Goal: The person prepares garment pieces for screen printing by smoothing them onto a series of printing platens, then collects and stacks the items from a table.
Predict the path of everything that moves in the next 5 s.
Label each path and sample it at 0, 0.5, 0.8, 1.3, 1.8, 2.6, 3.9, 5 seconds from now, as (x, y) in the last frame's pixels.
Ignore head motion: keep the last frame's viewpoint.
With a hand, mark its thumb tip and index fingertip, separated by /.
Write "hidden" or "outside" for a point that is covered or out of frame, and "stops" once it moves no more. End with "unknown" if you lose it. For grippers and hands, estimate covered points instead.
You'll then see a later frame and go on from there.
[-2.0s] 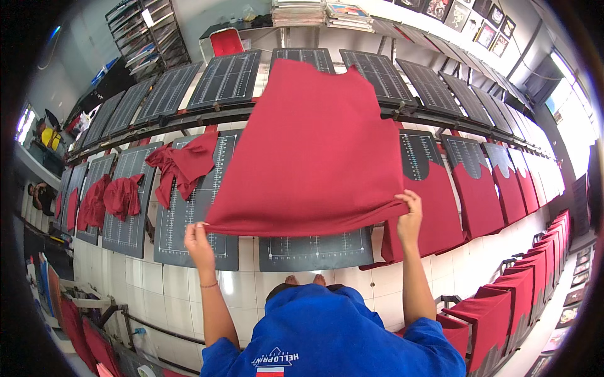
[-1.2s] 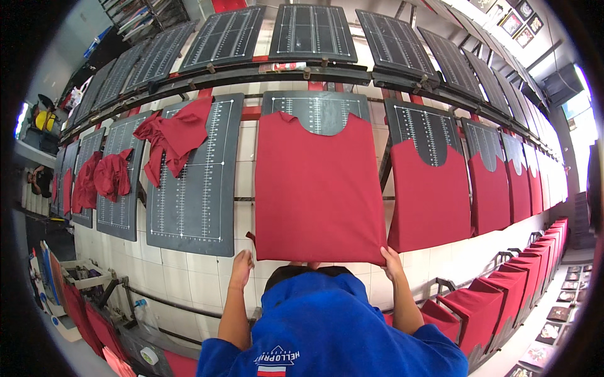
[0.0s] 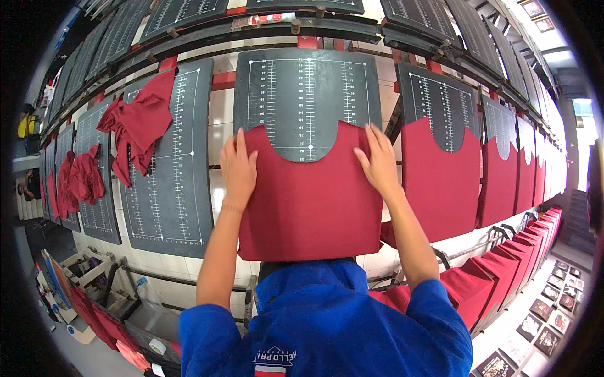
red shirt panel: (310, 205) (308, 202) (308, 200) (305, 193) (309, 195) stops
left hand: (252, 150)/(243, 135) (253, 144)/(253, 135) (246, 134)/(247, 130) (253, 117)/(245, 117) (250, 113)/(235, 109) (227, 207)/(241, 205) (235, 210)/(250, 207) (233, 249)/(234, 239)
right hand: (360, 147)/(368, 130) (362, 130)/(367, 129) (363, 128)/(366, 127) (362, 118)/(367, 118) (365, 114)/(377, 110) (384, 219)/(371, 218) (287, 260)/(266, 239) (347, 247)/(344, 221)

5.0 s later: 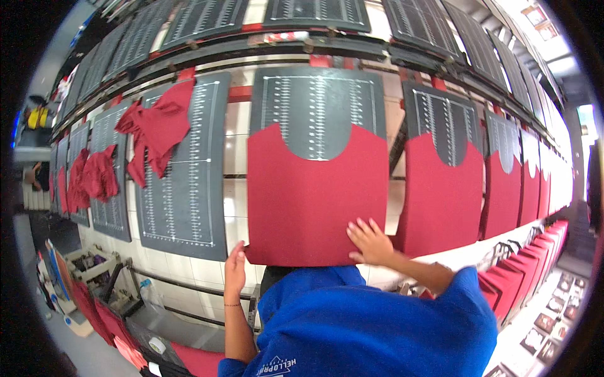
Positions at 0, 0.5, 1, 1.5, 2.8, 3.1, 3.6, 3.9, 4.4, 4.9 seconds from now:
red shirt panel: (158, 127) (158, 127) (116, 175) (83, 166) (113, 193) (113, 95) (104, 212) (158, 188) (188, 189) (189, 202)
left hand: (241, 251)/(242, 243) (141, 183)/(137, 182) (84, 216)/(84, 215) unknown
right hand: (351, 256)/(349, 230) (243, 238)/(252, 212) (147, 196)/(143, 168) (143, 227)/(149, 213) unknown

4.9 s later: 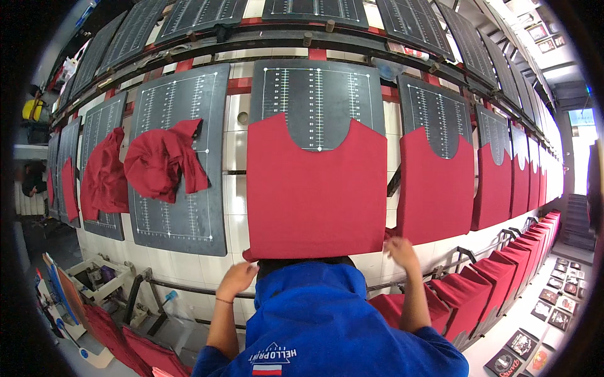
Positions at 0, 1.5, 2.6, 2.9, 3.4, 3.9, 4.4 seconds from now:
left hand: (254, 266)/(250, 268) (245, 158)/(240, 151) (215, 224)/(212, 226) (218, 220)/(215, 216) (242, 215)/(253, 214) (241, 252)/(245, 248) (254, 292)/(258, 292)
right hand: (385, 243)/(386, 247) (403, 152)/(406, 152) (400, 224)/(399, 225) (402, 217)/(404, 213) (319, 181)/(329, 157) (248, 164)/(246, 131) (349, 140)/(347, 112)

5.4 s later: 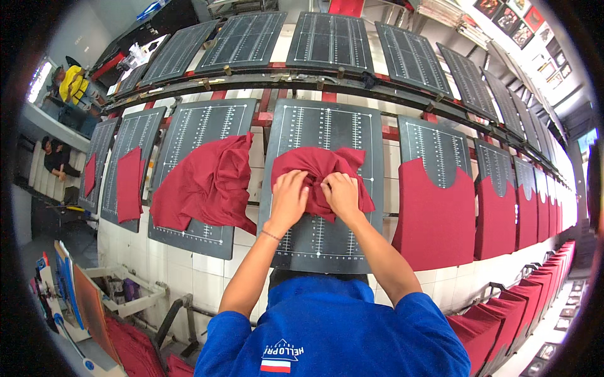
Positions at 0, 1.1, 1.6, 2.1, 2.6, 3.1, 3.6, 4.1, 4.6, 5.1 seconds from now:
red shirt panel: (319, 179) (467, 224) (343, 183) (314, 215) (306, 218) (344, 111) (319, 180) (317, 218) (320, 233) (317, 225)
left hand: (304, 189)/(302, 171) (372, 202)/(370, 194) (244, 189)/(254, 187) (257, 213)/(258, 214) (156, 190)/(165, 177) (176, 65)/(186, 62) (214, 203)/(218, 202) (242, 272)/(246, 270) (243, 291)/(245, 293) (250, 255)/(249, 254)

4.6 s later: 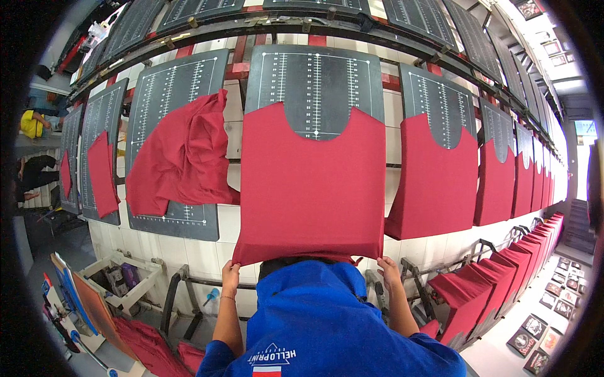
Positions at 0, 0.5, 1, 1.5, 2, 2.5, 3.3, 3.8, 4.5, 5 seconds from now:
red shirt panel: (313, 193) (311, 189) (312, 191) (312, 182) (313, 188) (312, 185) (311, 179) (312, 178) (304, 189) (304, 189)
left hand: (238, 264)/(240, 265) (240, 232)/(239, 230) (266, 110)/(263, 108) (267, 101)/(263, 98) (232, 187)/(250, 189) (233, 193)/(244, 192) (235, 194)/(249, 194) (234, 195)/(244, 197) (210, 260)/(215, 258) (143, 205)/(139, 203)
right hand: (379, 258)/(379, 260) (380, 232)/(381, 236) (367, 121)/(370, 118) (364, 111)/(368, 109) (393, 179)/(385, 176) (388, 205)/(383, 204) (278, 247)/(265, 219) (273, 248)/(256, 219) (320, 227)/(328, 198) (196, 218)/(191, 190)

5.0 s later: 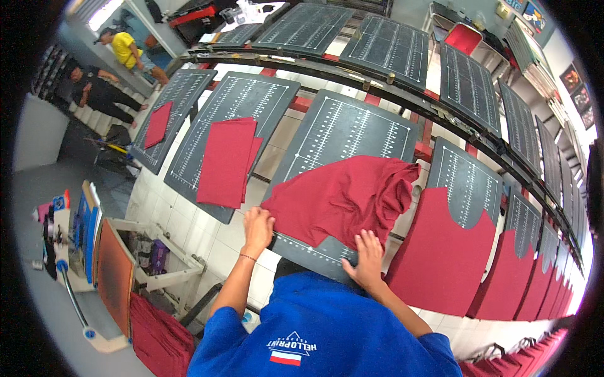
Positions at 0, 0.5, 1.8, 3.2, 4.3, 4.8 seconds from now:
red shirt panel: (340, 200) (296, 165) (396, 133) (335, 198) (325, 232) (320, 222)
left hand: (272, 219)/(267, 215) (191, 81)/(201, 86) (204, 125)/(230, 130) (247, 221)/(245, 212) (240, 247)/(243, 247) (287, 179)/(288, 163)
right hand: (344, 261)/(358, 236) (390, 231)/(393, 212) (483, 241)/(490, 228) (386, 274)/(385, 271) (362, 312)/(360, 313) (381, 204)/(391, 189)

